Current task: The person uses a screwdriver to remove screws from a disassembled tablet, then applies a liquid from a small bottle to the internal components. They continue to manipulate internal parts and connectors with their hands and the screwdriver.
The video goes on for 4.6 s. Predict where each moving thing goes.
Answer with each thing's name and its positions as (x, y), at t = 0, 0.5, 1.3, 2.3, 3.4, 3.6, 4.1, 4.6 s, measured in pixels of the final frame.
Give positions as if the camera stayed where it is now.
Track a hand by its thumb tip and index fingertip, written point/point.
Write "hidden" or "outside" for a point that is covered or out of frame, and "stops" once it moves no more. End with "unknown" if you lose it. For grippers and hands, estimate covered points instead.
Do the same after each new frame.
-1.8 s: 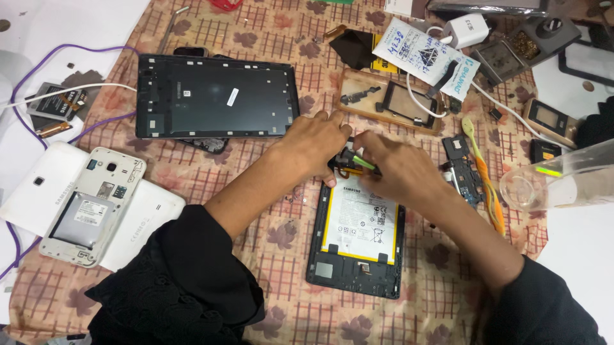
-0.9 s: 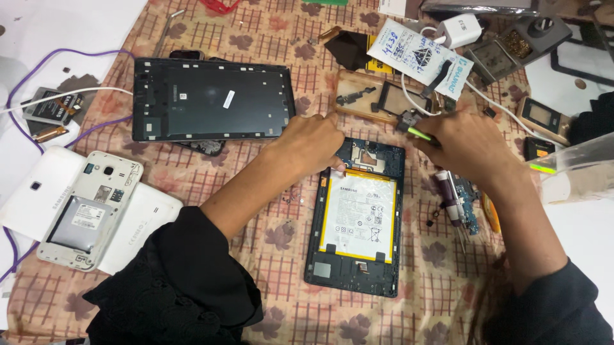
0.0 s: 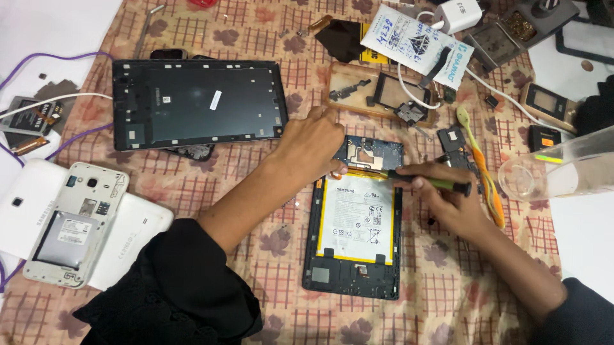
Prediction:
green and black screwdriver: (422, 180) (430, 195) (408, 193) (392, 195) (397, 149) (390, 140) (368, 141) (361, 146)
blue tablet motherboard with metal shield: (370, 153) (370, 153) (370, 153) (370, 153) (366, 156) (365, 155) (365, 159) (359, 159)
left hand: (339, 173)/(328, 141) (339, 174)/(331, 136) (338, 171)/(332, 134) (338, 173)/(328, 141) (334, 158)/(334, 153) (339, 187)/(328, 156) (339, 194)/(333, 153) (334, 190)/(329, 155)
right hand: (417, 177)/(403, 172) (417, 187)/(410, 185) (406, 204)/(396, 195) (396, 210)/(390, 198) (378, 175)/(383, 152) (374, 171)/(380, 145) (377, 148)/(365, 144) (379, 157)/(361, 154)

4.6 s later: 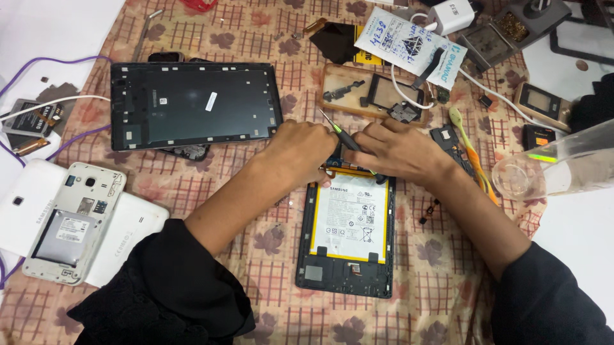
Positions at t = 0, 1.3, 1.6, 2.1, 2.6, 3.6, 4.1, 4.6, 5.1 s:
green and black screwdriver: (351, 145) (440, 148) (369, 264) (444, 214) (429, 219) stops
blue tablet motherboard with metal shield: (349, 157) (418, 139) (452, 152) stops
clear plastic spray bottle: (577, 161) (577, 161) (577, 161) (577, 161) (577, 161) (610, 156) (475, 308) outside (493, 281)
left hand: (324, 188)/(319, 153) (326, 206)/(345, 135) (323, 220)/(353, 143) stops
right hand: (369, 155)/(351, 152) (430, 167)/(425, 146) (367, 294)/(364, 270) (429, 246)/(430, 201) (459, 220)/(468, 197) (595, 134)/outside (419, 290)/(399, 228) (478, 229)/(541, 166) (498, 175)/(586, 145)

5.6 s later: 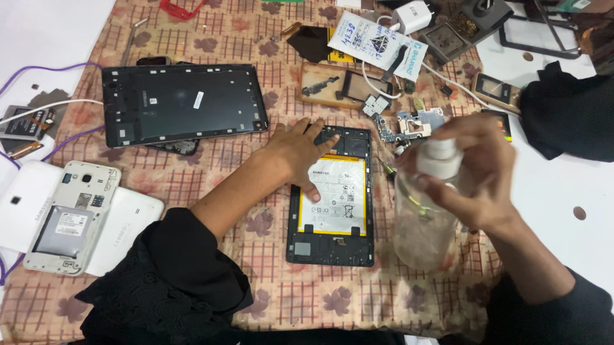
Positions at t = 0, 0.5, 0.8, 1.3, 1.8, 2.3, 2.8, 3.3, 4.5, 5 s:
clear plastic spray bottle: (429, 206) (421, 225) (420, 225) (418, 221) (424, 187) (424, 186) (398, 181) (414, 183) (433, 203) (428, 235)
left hand: (312, 207)/(335, 137) (381, 180)/(383, 125) (397, 230)/(429, 163) (425, 225)/(430, 178) (439, 238)/(419, 127) (406, 207)/(421, 114) (396, 163)/(363, 142) (400, 185)/(412, 112) (381, 101)/(369, 41) (392, 165)/(374, 62)
right hand: (427, 178)/(437, 132) (419, 194)/(431, 142) (418, 225)/(439, 120) (398, 233)/(442, 109) (387, 193)/(517, 126) (379, 193)/(514, 125) (377, 218)/(453, 114) (380, 212)/(480, 107) (388, 234)/(544, 129) (394, 275)/(540, 167)

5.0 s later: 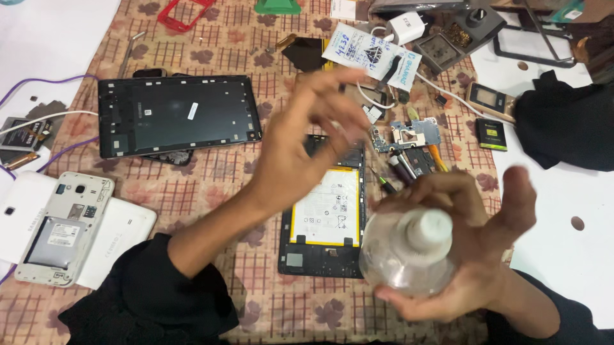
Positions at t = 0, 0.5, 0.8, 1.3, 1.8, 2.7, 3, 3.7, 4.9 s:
clear plastic spray bottle: (408, 249) (404, 240) (397, 247) (406, 209) (384, 254) (407, 191) (438, 186) (462, 166) (523, 138)
left hand: (376, 177)/(357, 75) (406, 257)/(405, 171) (390, 253)/(375, 190) (409, 229)/(404, 164) (388, 215)/(384, 161) (319, 90)/(304, 103) (327, 102)/(314, 111) (338, 118)/(324, 122) (346, 135)/(328, 139)
right hand: (382, 289)/(520, 180) (376, 277)/(456, 182) (381, 290)/(436, 195) (366, 244)/(482, 165) (382, 310)/(444, 174) (370, 190)/(341, 132) (386, 185)/(379, 119) (428, 137)/(441, 125) (503, 120)/(596, 111)

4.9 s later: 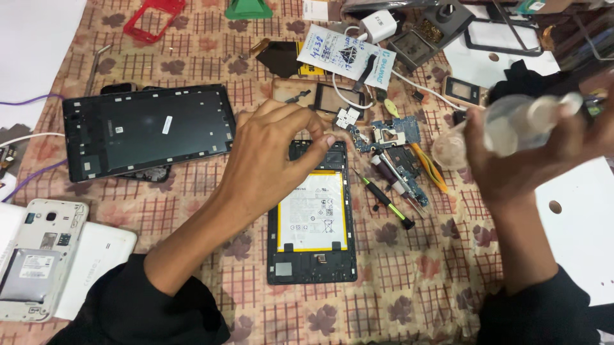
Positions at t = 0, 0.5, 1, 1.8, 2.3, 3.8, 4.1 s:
blue tablet motherboard with metal shield: (388, 134) (388, 134) (388, 134) (339, 132) (314, 152) (307, 155) (303, 155)
clear plastic spray bottle: (499, 131) (520, 148) (540, 164) (517, 170) stops
left hand: (329, 139)/(311, 144) (324, 141)/(315, 131) (328, 147)/(319, 125) (302, 136)/(294, 120) (287, 146)/(284, 127) (279, 158)/(280, 144) (278, 159)/(279, 145)

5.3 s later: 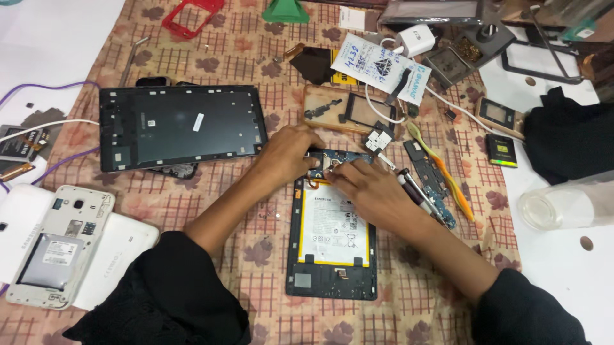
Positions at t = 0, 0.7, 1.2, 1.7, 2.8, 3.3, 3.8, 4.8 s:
left hand: (317, 166)/(319, 145) (309, 169)/(315, 142) (310, 170)/(316, 143) (308, 171)/(317, 144) (308, 173)/(315, 146) (310, 173)/(314, 144) (311, 171)/(315, 145) (309, 176)/(311, 138)
right hand: (349, 191)/(331, 175) (353, 182)/(333, 172) (322, 207)/(310, 187) (325, 212)/(311, 190) (325, 212)/(313, 188) (326, 212)/(314, 187) (330, 212)/(314, 188) (441, 210)/(443, 177)

